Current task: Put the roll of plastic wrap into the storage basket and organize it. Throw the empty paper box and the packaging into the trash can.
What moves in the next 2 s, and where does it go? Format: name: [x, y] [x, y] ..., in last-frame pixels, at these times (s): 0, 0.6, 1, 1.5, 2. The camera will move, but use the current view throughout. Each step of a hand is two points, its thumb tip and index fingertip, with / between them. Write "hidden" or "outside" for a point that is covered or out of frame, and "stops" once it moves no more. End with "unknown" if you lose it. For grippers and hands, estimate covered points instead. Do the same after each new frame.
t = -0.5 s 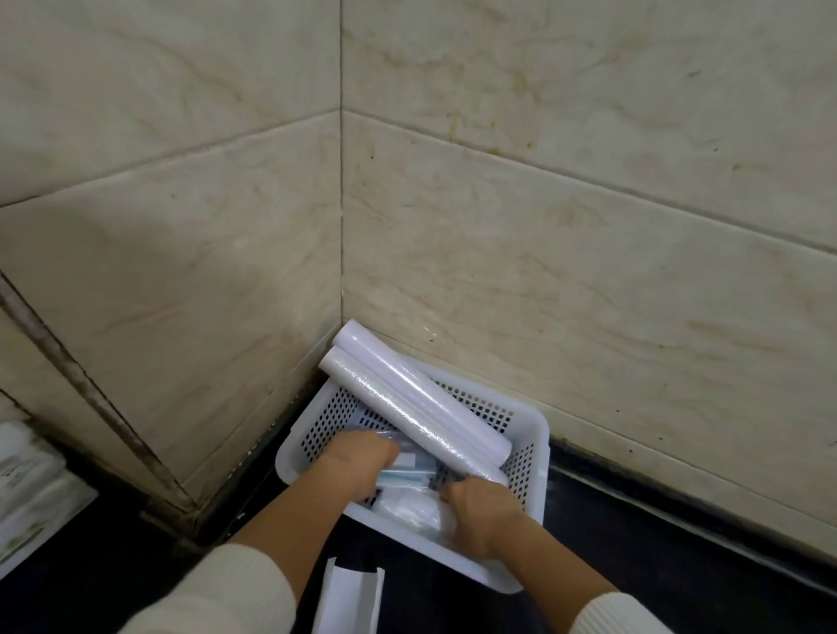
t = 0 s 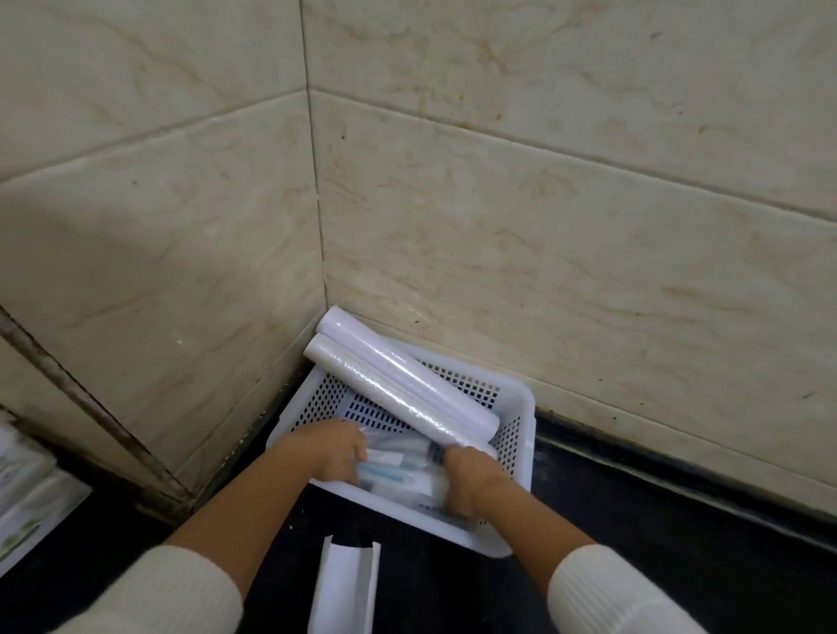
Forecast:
long white printed packaging sleeve: [345, 595] [345, 595] [353, 552] outside outside
left hand: [360, 478]/[362, 463] outside/[344, 630] outside unknown
right hand: [455, 489]/[448, 467] outside/[533, 623] outside outside unknown

